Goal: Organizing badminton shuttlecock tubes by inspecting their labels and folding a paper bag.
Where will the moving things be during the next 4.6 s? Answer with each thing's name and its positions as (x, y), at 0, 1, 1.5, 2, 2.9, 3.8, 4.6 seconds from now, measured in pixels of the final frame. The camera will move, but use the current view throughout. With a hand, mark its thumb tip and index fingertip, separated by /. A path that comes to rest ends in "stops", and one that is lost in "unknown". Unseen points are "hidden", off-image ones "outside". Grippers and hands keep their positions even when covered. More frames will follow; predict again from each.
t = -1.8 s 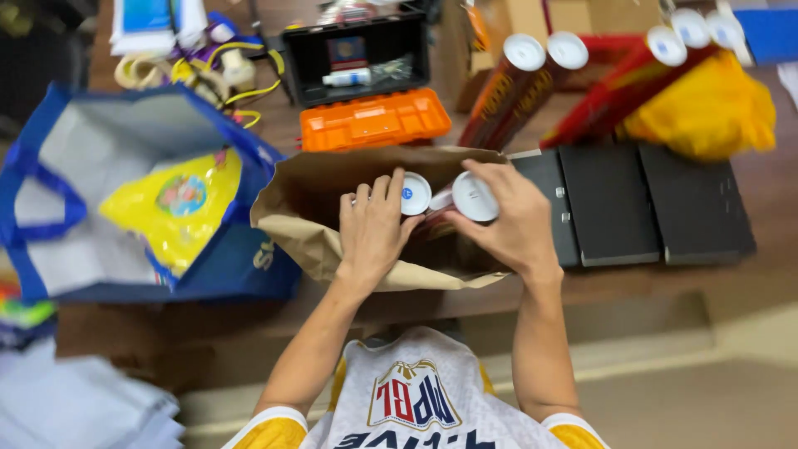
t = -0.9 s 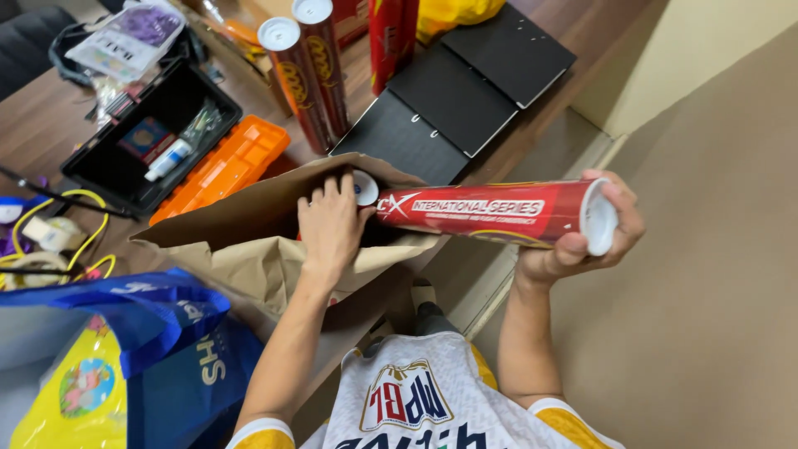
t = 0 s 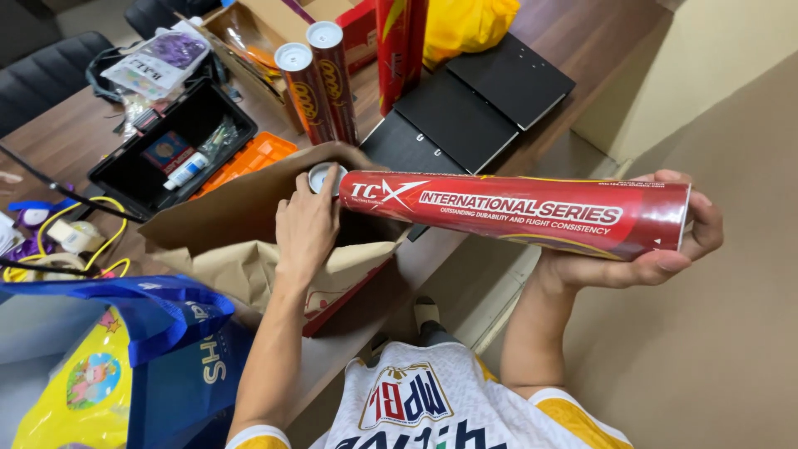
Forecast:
dark red TCX International Series shuttlecock tube: (505, 210) (381, 160) (347, 162) (354, 156) (346, 155) stops
red and yellow shuttlecock tube: (324, 185) (307, 198) (319, 199) (319, 202) (302, 222) (299, 202) (439, 189)
red and yellow shuttlecock tube: hidden hidden hidden hidden (307, 265) (270, 251) (338, 234)
left hand: (336, 203)/(332, 166) (329, 209)/(301, 170) (336, 209)/(298, 163) (337, 214)/(296, 176) (335, 265)/(279, 203) (303, 252)/(228, 228) (463, 237)/(461, 192)
right hand: (686, 268)/(699, 196) (378, 168)/(411, 121) (337, 176)/(342, 120) (350, 168)/(345, 111) (322, 238)/(309, 212) (308, 218)/(292, 154) (557, 201)/(581, 150)

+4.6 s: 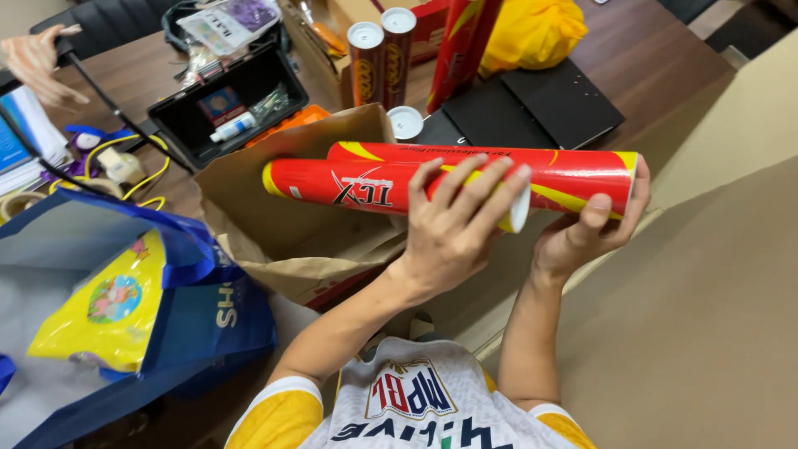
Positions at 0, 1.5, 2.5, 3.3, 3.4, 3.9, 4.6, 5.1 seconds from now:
brown and red Jollibee paper bag: (305, 224) (305, 224) (305, 224) (305, 224) (305, 224) (305, 224) (305, 224) (325, 214)
red and yellow shuttlecock tube: (486, 172) (410, 128) (303, 128) (315, 144) (315, 143) (313, 142) (323, 153) (323, 153)
red and yellow shuttlecock tube: (387, 190) (299, 145) (270, 149) (287, 163) (287, 162) (285, 158) (293, 170) (293, 170)
left hand: (504, 219)/(517, 168) (386, 170)/(367, 146) (285, 146)/(233, 113) (302, 162)/(262, 133) (303, 162)/(261, 134) (304, 155)/(257, 137) (300, 152)/(260, 127) (289, 201)/(256, 171)
right hand: (605, 199)/(635, 159) (455, 191)/(520, 115) (288, 137)/(289, 80) (310, 157)/(303, 109) (310, 158)/(300, 109) (309, 154)/(301, 111) (307, 109)/(306, 85) (354, 149)/(350, 133)

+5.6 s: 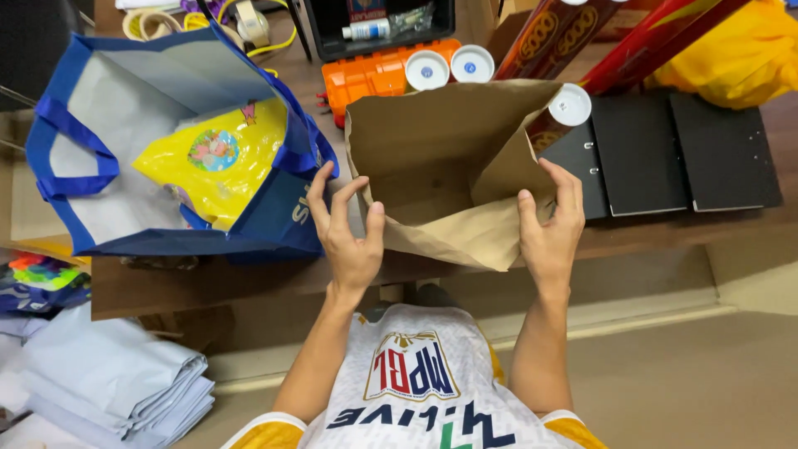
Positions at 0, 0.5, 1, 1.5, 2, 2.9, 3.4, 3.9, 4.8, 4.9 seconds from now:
brown and red Jollibee paper bag: (443, 175) (428, 200) (460, 221) (513, 260) (566, 285) (659, 258) (699, 223) (687, 198) (753, 189) (759, 193)
left hand: (379, 207)/(365, 181) (383, 277)/(337, 216) (421, 289)/(375, 274) (467, 313)/(437, 296) (567, 313)/(560, 290) outside (662, 198)/(625, 158) (595, 164)/(590, 167) (797, 171)/(791, 149) (797, 175)/(791, 157)
right hand: (523, 194)/(544, 162) (548, 201)/(552, 184) (591, 219)/(587, 203) (649, 238)/(641, 228) (768, 289)/(705, 277) (781, 272)/(788, 248) outside outside outside outside

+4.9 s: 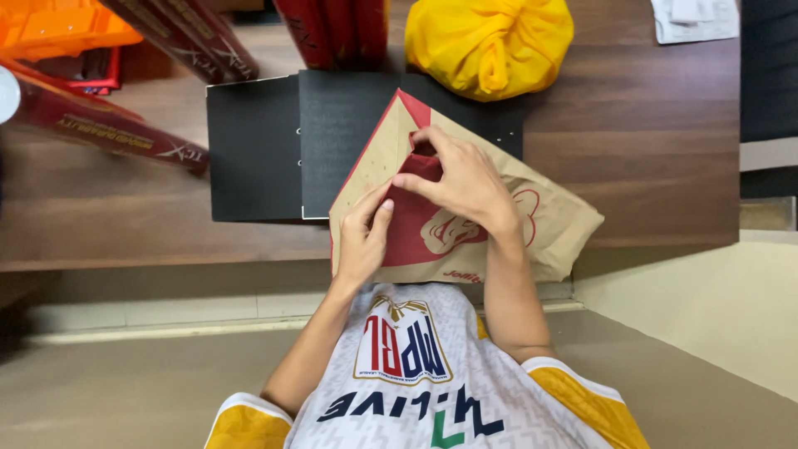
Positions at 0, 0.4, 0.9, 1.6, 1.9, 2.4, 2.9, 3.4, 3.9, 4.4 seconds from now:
brown and red Jollibee paper bag: (455, 210) (447, 198) (437, 166) (344, 162) (351, 188) (396, 194) (445, 193) (461, 178) (447, 195) (418, 218)
left hand: (390, 204)/(391, 180) (399, 223)/(394, 178) (331, 183)/(336, 153) (228, 139)/(256, 129) (239, 156)/(262, 136) (305, 192)/(297, 166) (326, 191)/(326, 190) (349, 172)/(303, 144) (414, 221)/(404, 168) (395, 216)/(387, 157)
right hand: (397, 181)/(418, 140) (428, 181)/(449, 136) (481, 132)/(515, 111) (431, 148)/(454, 132) (446, 164)/(455, 155) (503, 173)/(493, 152) (542, 164)/(550, 112) (504, 145)/(526, 116) (429, 223)/(424, 161) (413, 195)/(411, 173)

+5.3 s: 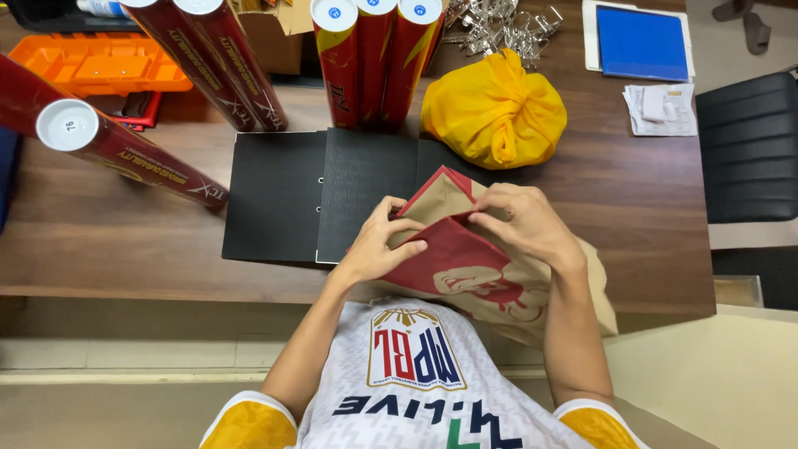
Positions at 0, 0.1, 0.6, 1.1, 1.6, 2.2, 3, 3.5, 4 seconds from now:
brown and red Jollibee paper bag: (474, 262) (473, 255) (470, 258) (457, 261) (483, 253) (486, 257) (483, 273) (486, 273) (508, 277)
left hand: (425, 249)/(423, 232) (424, 243)/(422, 223) (415, 235)/(392, 199) (402, 220)/(398, 212) (421, 241)/(409, 205) (434, 242)/(448, 230) (423, 238)/(438, 244) (439, 249)/(451, 244) (460, 262)/(467, 237)
right hand: (473, 220)/(477, 210) (472, 212)/(474, 201) (437, 223)/(444, 164) (431, 214)/(440, 198) (477, 205)/(484, 187) (454, 233)/(463, 192) (444, 250)/(452, 205) (450, 244)/(455, 229) (471, 245)/(473, 230)

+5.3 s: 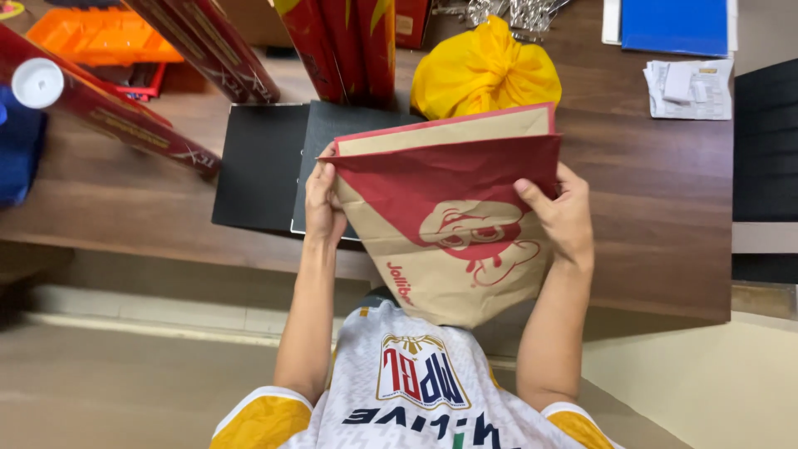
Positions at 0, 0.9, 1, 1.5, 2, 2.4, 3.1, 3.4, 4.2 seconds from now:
brown and red Jollibee paper bag: (446, 215) (387, 206) (386, 203) (396, 176) (462, 141) (485, 197) (471, 189) (445, 166) (452, 144)
left hand: (334, 164)/(339, 148) (287, 138)/(295, 140) (287, 136)/(294, 134) (300, 120)/(304, 110) (383, 156)/(382, 143) (385, 164)/(393, 151) (399, 185)/(377, 147) (366, 172)/(345, 147) (365, 164)/(360, 150)
right hand: (518, 182)/(522, 164) (447, 150)/(454, 130) (448, 146)/(458, 125) (459, 169)/(463, 154) (523, 154)/(524, 130) (543, 169)/(539, 155) (554, 123)/(547, 107) (565, 142)/(519, 137) (539, 169)/(523, 146)

